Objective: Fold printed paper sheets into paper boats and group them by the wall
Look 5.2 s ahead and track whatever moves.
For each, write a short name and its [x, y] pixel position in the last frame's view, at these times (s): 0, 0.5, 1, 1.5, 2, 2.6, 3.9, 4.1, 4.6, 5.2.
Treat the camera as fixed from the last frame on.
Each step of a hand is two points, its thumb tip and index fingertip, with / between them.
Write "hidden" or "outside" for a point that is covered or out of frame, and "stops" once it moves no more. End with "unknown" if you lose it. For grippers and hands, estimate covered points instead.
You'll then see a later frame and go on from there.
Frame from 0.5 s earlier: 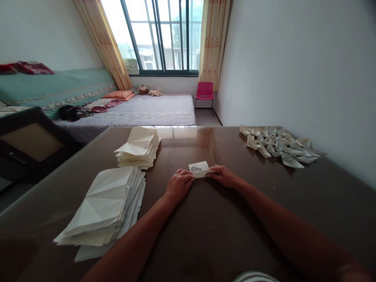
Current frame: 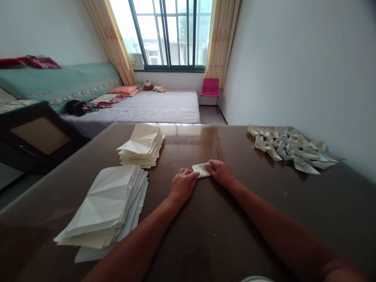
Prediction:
left hand: [198, 177]/[200, 175] [198, 177]/[199, 175] [195, 174]/[198, 170] [194, 177]/[197, 168] [197, 175]/[198, 169] [199, 179]/[201, 178] [201, 186]/[203, 180] stops
right hand: [206, 166]/[209, 169] [206, 166]/[210, 167] [206, 166]/[208, 164] [206, 166]/[209, 166] [206, 166]/[209, 166] [206, 166]/[210, 167] [202, 185]/[198, 171] [206, 195]/[203, 174] [208, 181]/[206, 174] [209, 175]/[208, 175]

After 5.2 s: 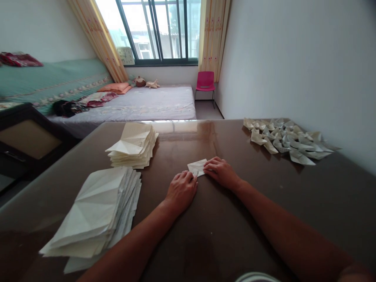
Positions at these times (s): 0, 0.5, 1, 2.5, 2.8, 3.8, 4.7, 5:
left hand: [198, 184]/[198, 180] [198, 183]/[198, 180] [192, 179]/[190, 161] [189, 179]/[196, 171] [191, 181]/[197, 174] [190, 180]/[197, 173] [185, 177]/[192, 170] [191, 186]/[194, 177]
right hand: [205, 173]/[204, 173] [207, 174]/[206, 176] [208, 170]/[205, 160] [205, 170]/[208, 170] [205, 169]/[208, 170] [205, 169]/[205, 165] [208, 171]/[207, 172] [207, 171]/[207, 172]

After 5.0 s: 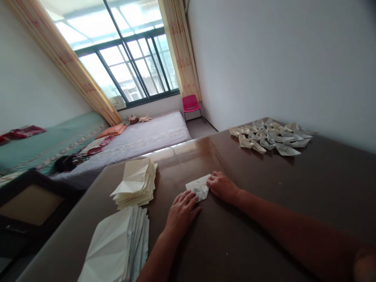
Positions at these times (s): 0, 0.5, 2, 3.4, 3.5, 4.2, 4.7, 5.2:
left hand: [198, 208]/[199, 197] [198, 207]/[199, 198] [198, 204]/[201, 199] [197, 195]/[196, 198] [197, 195]/[195, 197] [197, 194]/[195, 194] [202, 205]/[204, 196] [204, 208]/[208, 197]
right hand: [209, 187]/[210, 188] [206, 190]/[206, 189] [206, 187]/[205, 190] [207, 193]/[205, 191] [207, 197]/[205, 191] [209, 198]/[204, 197] [209, 191]/[205, 193] [209, 191]/[204, 192]

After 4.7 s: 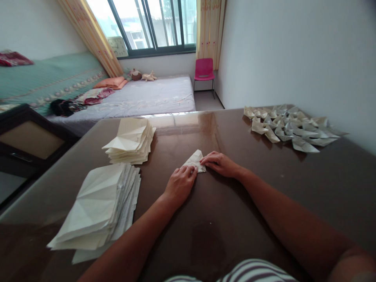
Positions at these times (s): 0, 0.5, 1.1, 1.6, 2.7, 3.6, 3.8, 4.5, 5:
folded printed paper sheet: [196, 162] [195, 164] [194, 162] [193, 163] [199, 158] [205, 171] [205, 170] [199, 170] [198, 169]
left hand: [194, 178]/[198, 170] [195, 181]/[202, 172] [198, 180]/[203, 172] [199, 180]/[204, 170] [196, 177]/[196, 165] [190, 173]/[195, 162] [190, 172]/[196, 163] [198, 181]/[199, 171] [193, 179]/[195, 177]
right hand: [205, 167]/[200, 167] [204, 166]/[199, 166] [203, 166]/[198, 159] [204, 164]/[197, 156] [201, 167]/[207, 170] [205, 160]/[209, 154] [207, 164]/[208, 158] [206, 174]/[201, 169] [210, 177]/[204, 175]

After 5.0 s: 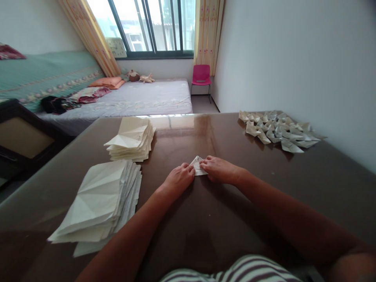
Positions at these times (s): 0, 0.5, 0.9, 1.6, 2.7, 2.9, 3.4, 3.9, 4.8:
left hand: [192, 176]/[195, 174] [193, 177]/[193, 175] [194, 173]/[195, 172] [187, 171]/[188, 172] [191, 165]/[185, 170] [190, 164]/[185, 167] [198, 176]/[203, 169] [198, 177]/[203, 170] [194, 177]/[199, 171]
right hand: [209, 174]/[203, 172] [206, 173]/[203, 173] [207, 170]/[205, 169] [208, 165]/[206, 168] [208, 164]/[209, 164] [208, 164]/[210, 163] [208, 164]/[209, 163] [203, 167]/[204, 168] [206, 166]/[206, 167]

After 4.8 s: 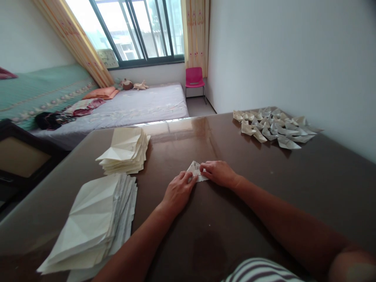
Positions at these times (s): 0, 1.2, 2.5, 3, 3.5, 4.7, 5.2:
left hand: [192, 184]/[197, 178] [197, 184]/[196, 174] [194, 182]/[196, 179] [193, 183]/[194, 181] [185, 178]/[182, 176] [190, 177]/[187, 173] [187, 179]/[186, 171]
right hand: [203, 172]/[204, 172] [204, 171]/[206, 169] [204, 163]/[204, 162] [204, 184]/[200, 176] [202, 180]/[190, 181] stops

